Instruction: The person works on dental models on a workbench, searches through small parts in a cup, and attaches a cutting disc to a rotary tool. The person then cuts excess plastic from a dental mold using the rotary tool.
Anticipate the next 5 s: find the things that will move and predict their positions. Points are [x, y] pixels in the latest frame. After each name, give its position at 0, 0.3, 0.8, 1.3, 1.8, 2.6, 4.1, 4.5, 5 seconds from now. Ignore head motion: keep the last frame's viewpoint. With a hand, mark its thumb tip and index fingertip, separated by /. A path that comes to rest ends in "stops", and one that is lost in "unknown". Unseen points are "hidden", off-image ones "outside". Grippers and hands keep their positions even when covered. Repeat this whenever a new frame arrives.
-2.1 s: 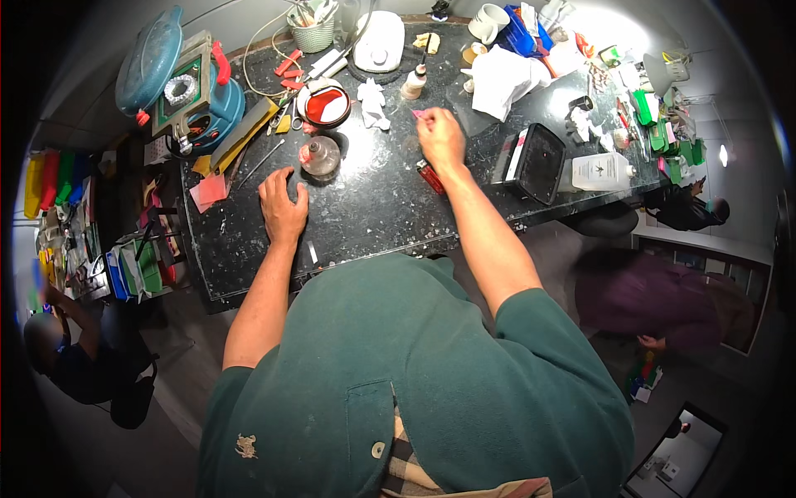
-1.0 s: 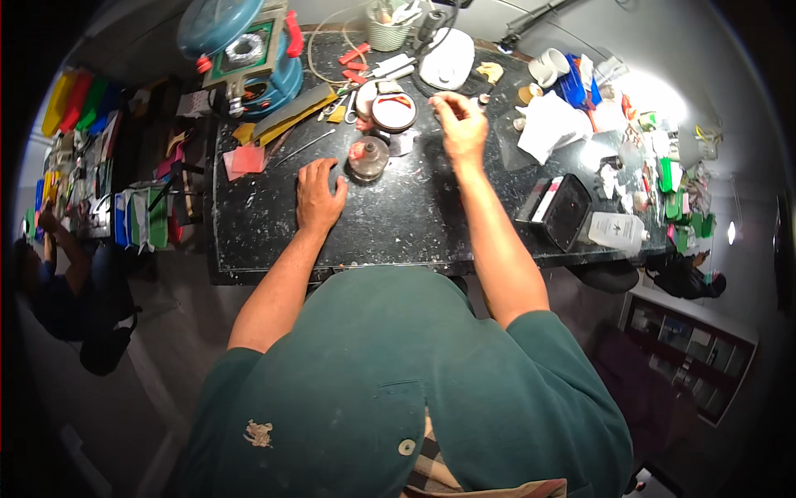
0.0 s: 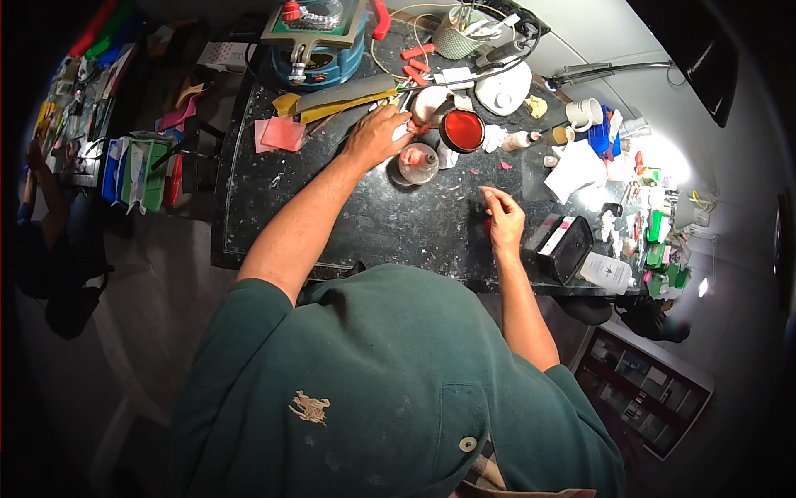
left hand: [408, 135]/[410, 114] [406, 136]/[407, 122] [396, 123]/[401, 112] [398, 129]/[404, 117] [403, 137]/[406, 120] [406, 137]/[408, 120] [409, 139]/[407, 117] [406, 139]/[403, 120] [393, 124]/[395, 109]
right hand: [487, 194]/[483, 189] [471, 200]/[468, 196] [456, 162]/[460, 155] [443, 148]/[451, 133] [450, 146]/[449, 136] [443, 146]/[447, 133] [442, 147]/[443, 130] [434, 144]/[438, 130] [447, 156]/[447, 145]

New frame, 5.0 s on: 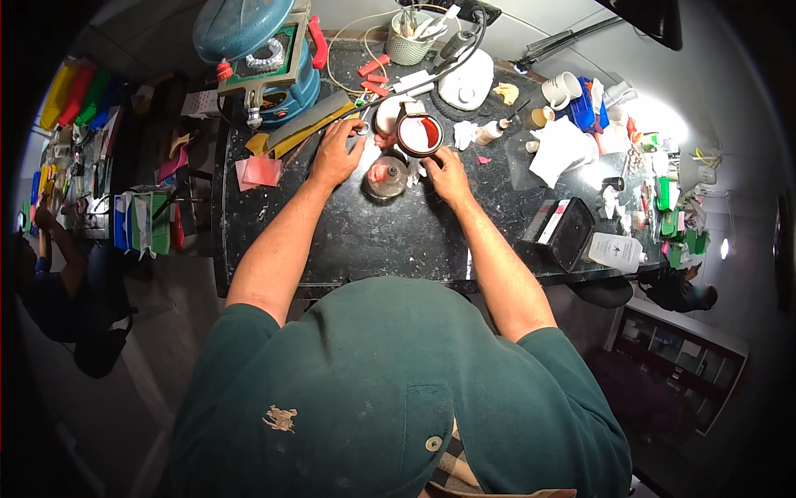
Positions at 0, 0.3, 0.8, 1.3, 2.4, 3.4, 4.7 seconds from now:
glass alcohol lamp: [386, 177] [386, 177] [396, 181] [418, 188] [388, 213] [427, 194] [427, 194]
thin metal dental tool: hidden [314, 155] [314, 155] [314, 155] [314, 155] [314, 155] [391, 159]
crumpled white tissue: [415, 173] [417, 178] [468, 168] [523, 152] stops
left hand: [364, 140]/[362, 125] [348, 166]/[353, 145] [387, 202]/[375, 169] [414, 210]/[405, 165] [387, 234]/[376, 190] [381, 200]/[370, 162] [359, 167]/[362, 150]
right hand: [425, 160]/[424, 150] [433, 175]/[426, 164] [477, 173]/[481, 163] [447, 174]/[450, 167] [427, 195]/[425, 187] [472, 141]/[472, 135] [389, 167]/[385, 166]

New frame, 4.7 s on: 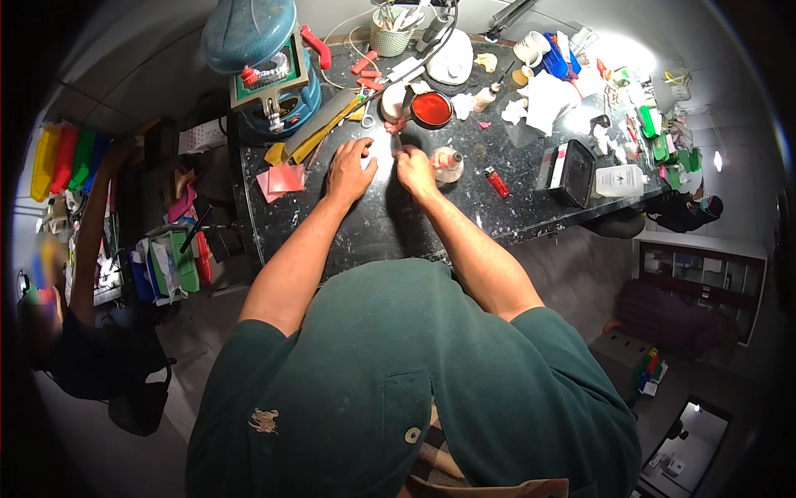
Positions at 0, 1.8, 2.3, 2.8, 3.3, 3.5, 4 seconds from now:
left hand: [373, 158]/[372, 141] [385, 143]/[393, 114] stops

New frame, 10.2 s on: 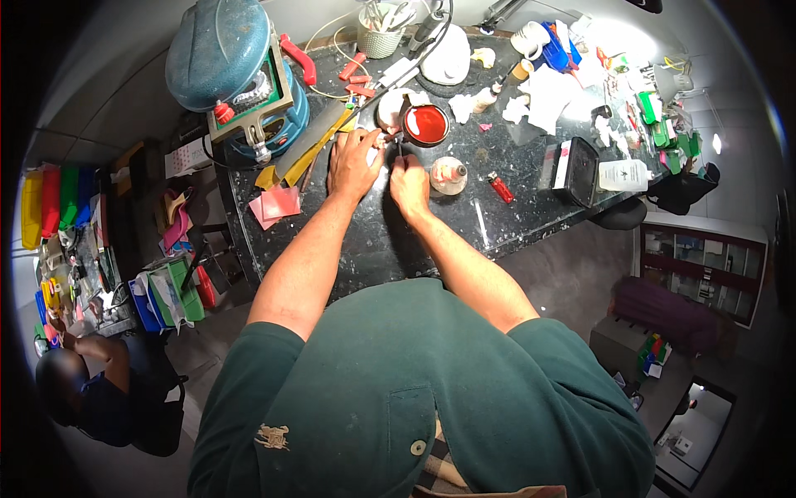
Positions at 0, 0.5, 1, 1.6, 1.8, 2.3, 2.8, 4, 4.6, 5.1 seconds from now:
thin metal dental tool: [399, 148] [396, 146] [396, 151] [391, 160] [393, 183] [413, 228] [427, 229] [434, 235] stops
small dental tooth piece: hidden hidden hidden hidden hidden hidden [333, 152] [351, 93] [387, 115] hidden
left hand: [381, 152]/[379, 132] [385, 149]/[387, 134] [382, 152]/[380, 138] [386, 158]/[390, 138] [386, 161]/[388, 140] [367, 163]/[365, 156] [334, 149]/[328, 144] [369, 93]/[356, 110] [385, 119]/[388, 130] [392, 122]/[395, 131]
right hand: [398, 157]/[398, 163] [395, 151]/[397, 153] [398, 159]/[399, 165] [394, 165]/[397, 169] [394, 193]/[400, 194] [423, 232]/[424, 221] [436, 232]/[435, 223] [452, 227]/[448, 223] [454, 225]/[453, 222] [456, 224]/[456, 222]

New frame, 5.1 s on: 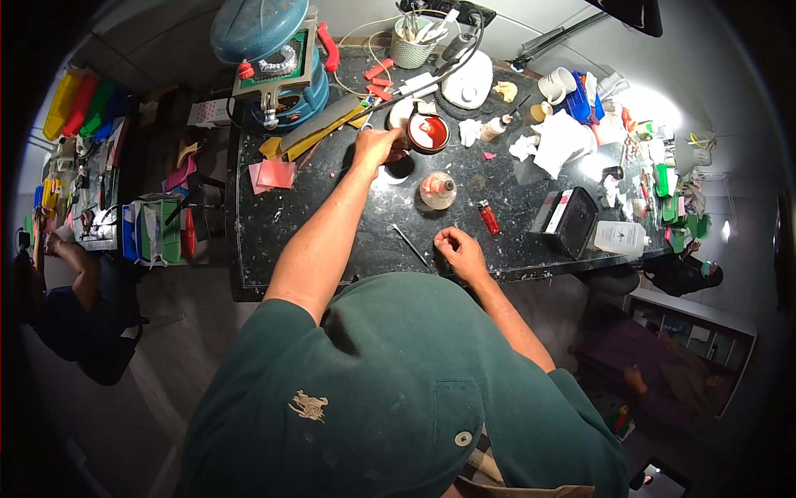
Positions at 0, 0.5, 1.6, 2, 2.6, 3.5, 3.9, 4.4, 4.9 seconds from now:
small dental tooth piece: hidden hidden hidden [360, 118] [423, 106] hidden hidden hidden hidden
left hand: [402, 131]/[403, 140] [401, 130]/[402, 140] [397, 129]/[399, 137] [352, 115]/[359, 116] [423, 116]/[420, 100] [294, 236]/[295, 232] [343, 209]/[343, 208] [360, 213]/[359, 213] [402, 238]/[398, 231]
right hand: [439, 243]/[439, 242] [437, 242]/[438, 241] [437, 240]/[438, 239] [437, 236]/[438, 234] [435, 233]/[437, 231] [402, 156]/[402, 146] [399, 152]/[401, 145] [398, 154]/[394, 145] [497, 178]/[493, 167]

